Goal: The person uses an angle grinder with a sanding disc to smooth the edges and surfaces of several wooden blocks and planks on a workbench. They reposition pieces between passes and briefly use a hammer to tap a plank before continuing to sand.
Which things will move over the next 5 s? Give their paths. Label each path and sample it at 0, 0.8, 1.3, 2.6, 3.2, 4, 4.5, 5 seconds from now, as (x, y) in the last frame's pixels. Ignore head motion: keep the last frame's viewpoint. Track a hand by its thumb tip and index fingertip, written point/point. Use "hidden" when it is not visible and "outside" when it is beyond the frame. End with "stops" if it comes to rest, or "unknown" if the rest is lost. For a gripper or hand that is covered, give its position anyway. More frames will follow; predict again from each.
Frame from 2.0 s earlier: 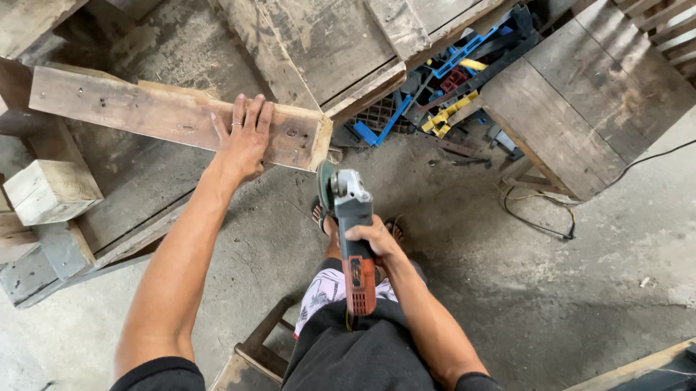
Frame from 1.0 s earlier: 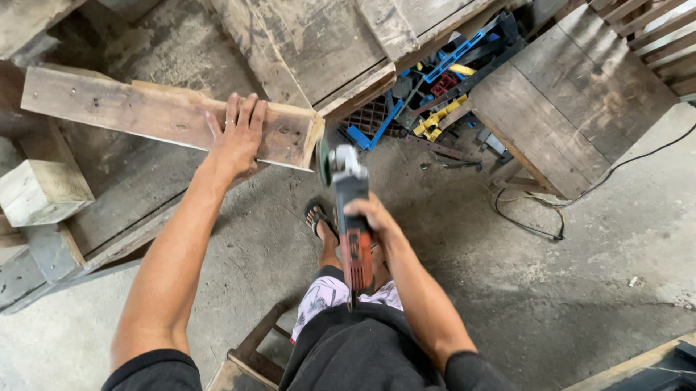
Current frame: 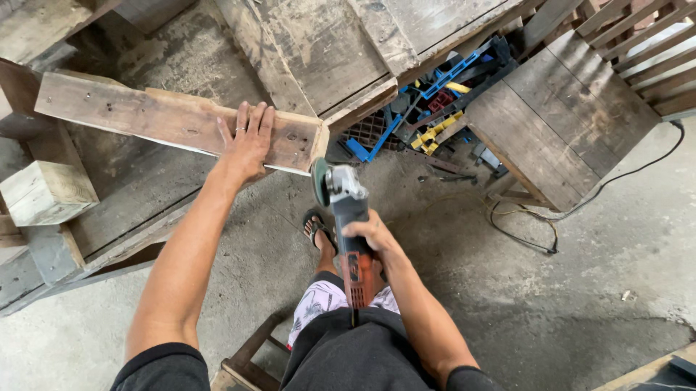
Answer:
orange and black angle grinder: (352, 232) (353, 235) (352, 216) (355, 192) (354, 214) (378, 224) (393, 208) (390, 207)
wooden plank with three blocks attached: (183, 122) (182, 122) (181, 122) (183, 123) (181, 123) (158, 159) (150, 165) (145, 167)
left hand: (263, 170)/(276, 96) (266, 173)/(277, 94) (267, 170)/(277, 95) (268, 170)/(278, 94) (266, 171)/(280, 94) (254, 174)/(247, 155) (261, 178)/(251, 165) (261, 180)/(251, 167)
right hand: (338, 223)/(331, 205) (336, 225)/(330, 205) (337, 210)/(334, 196) (339, 187)/(334, 180) (338, 202)/(331, 196) (367, 233)/(365, 210) (377, 217)/(375, 192) (375, 221)/(375, 194)

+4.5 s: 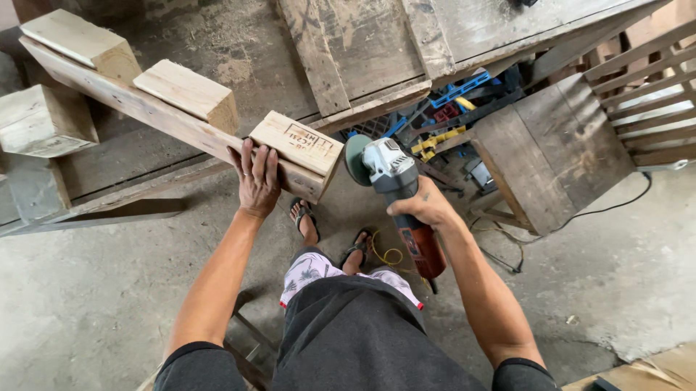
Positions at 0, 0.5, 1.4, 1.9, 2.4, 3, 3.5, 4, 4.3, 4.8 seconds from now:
orange and black angle grinder: (405, 204) (402, 203) (379, 212) (373, 235) (455, 256) (476, 275) (475, 260) (470, 279) (446, 242) (375, 226)
wooden plank with three blocks attached: (177, 115) (171, 116) (190, 108) (201, 99) (206, 87) (213, 88) (217, 10) (236, 71) (230, 69) (242, 66)
left hand: (283, 151)/(280, 136) (283, 153)/(281, 138) (279, 144)/(282, 122) (272, 152)/(290, 99) (251, 130)/(218, 76) (98, 45)/(130, 52) outside (338, 89)/(303, 79) (292, 153)/(325, 72) (289, 137)/(319, 60)
right hand: (389, 210)/(388, 186) (387, 214)/(388, 188) (372, 205)/(354, 192) (365, 228)/(349, 217) (454, 241)/(452, 233) (483, 260)/(475, 246) (481, 246)/(475, 230) (476, 272)/(476, 255) (440, 243)/(439, 229) (365, 223)/(363, 207)

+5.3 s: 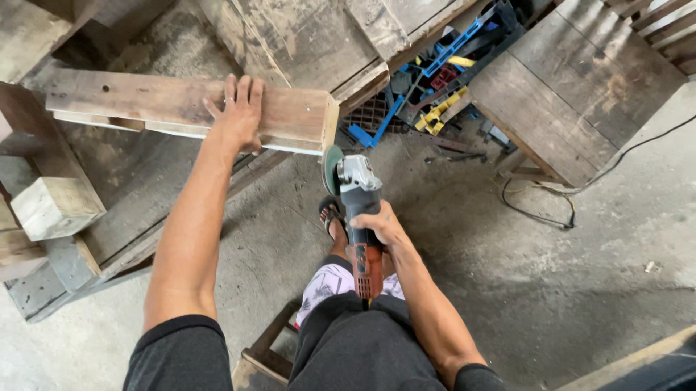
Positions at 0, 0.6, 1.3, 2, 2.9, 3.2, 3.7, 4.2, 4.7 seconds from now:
orange and black angle grinder: (363, 223) (361, 219) (357, 232) (355, 234) (351, 233) (350, 225) (354, 224) (351, 217) (355, 215)
wooden plank with three blocks attached: (191, 109) (195, 108) (193, 124) (192, 122) stops
left hand: (262, 156)/(264, 68) (258, 155)/(261, 74) (256, 175)/(263, 99) (253, 172)/(261, 94) (258, 171)/(262, 93) stops
right hand: (350, 217)/(346, 199) (348, 211)/(345, 201) (344, 228)/(341, 214) (343, 227)/(336, 212) (338, 224)/(329, 207) (340, 218)/(332, 207) (339, 215)/(338, 202) (339, 212)/(340, 201) (339, 204)/(342, 191)

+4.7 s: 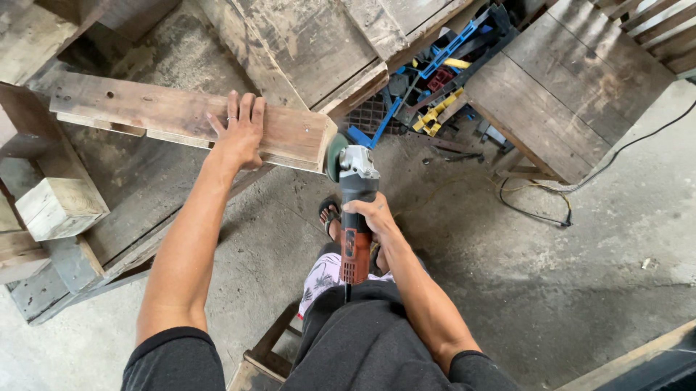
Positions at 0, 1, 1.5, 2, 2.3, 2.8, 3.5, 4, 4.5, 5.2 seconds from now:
orange and black angle grinder: (357, 212) (354, 212) (357, 199) (363, 193) (363, 193) (364, 198) (361, 193) (359, 223) (362, 218) (364, 235)
right hand: (341, 201)/(343, 189) (338, 207)/(339, 193) (342, 190)/(344, 177) (344, 181)/(349, 169) (345, 181)/(349, 169) (345, 185)/(346, 176) (346, 184)/(340, 183) (345, 205)/(335, 194) (350, 210)/(339, 198) (347, 227)/(337, 207)

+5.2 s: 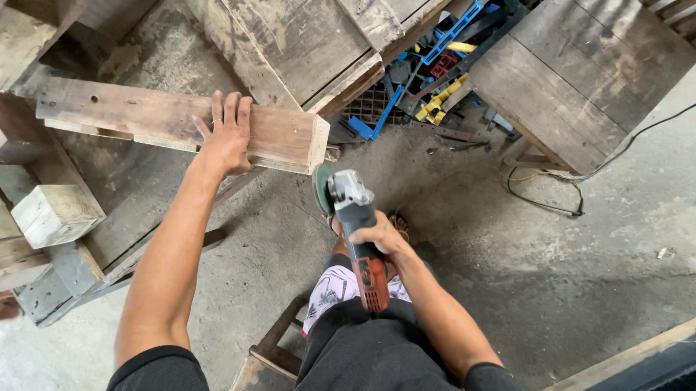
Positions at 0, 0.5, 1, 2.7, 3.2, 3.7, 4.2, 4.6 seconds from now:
orange and black angle grinder: (360, 237) (371, 221) (372, 183) (553, 66) (499, 24) outside outside outside
wooden plank with three blocks attached: (183, 122) (180, 123) (173, 120) (163, 127) stops
left hand: (252, 170)/(251, 88) (255, 171)/(253, 87) (254, 167)/(255, 85) (450, 142)/(464, 141) unknown
right hand: (342, 229)/(332, 207) (354, 215)/(346, 208) (355, 176)/(348, 172) (570, 16)/(551, 9) unknown

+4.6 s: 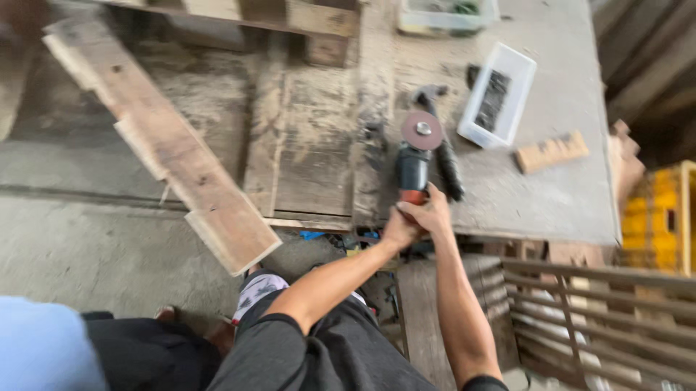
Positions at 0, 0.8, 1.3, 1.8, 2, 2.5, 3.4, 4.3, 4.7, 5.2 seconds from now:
orange and black angle grinder: (414, 168) (422, 175) (438, 168) (438, 168) (438, 168) (438, 168) (438, 168) (438, 168) (438, 168) hidden
wooden plank with three blocks attached: (161, 147) (161, 147) (162, 145) (24, 202) (24, 223) outside outside outside outside outside
left hand: (443, 224)/(428, 200) (250, 223)/(197, 224) (269, 250)/(244, 235) (52, 354)/(73, 320) (33, 389)/(39, 365) (1, 352)/outside outside outside outside outside
right hand: (397, 200)/(416, 185) (412, 199)/(449, 182) (226, 147)/(239, 130) (95, 152)/(119, 140) (77, 169)/(97, 155) (10, 191)/(30, 158) outside/(29, 53) outside outside (15, 197)/(60, 161)

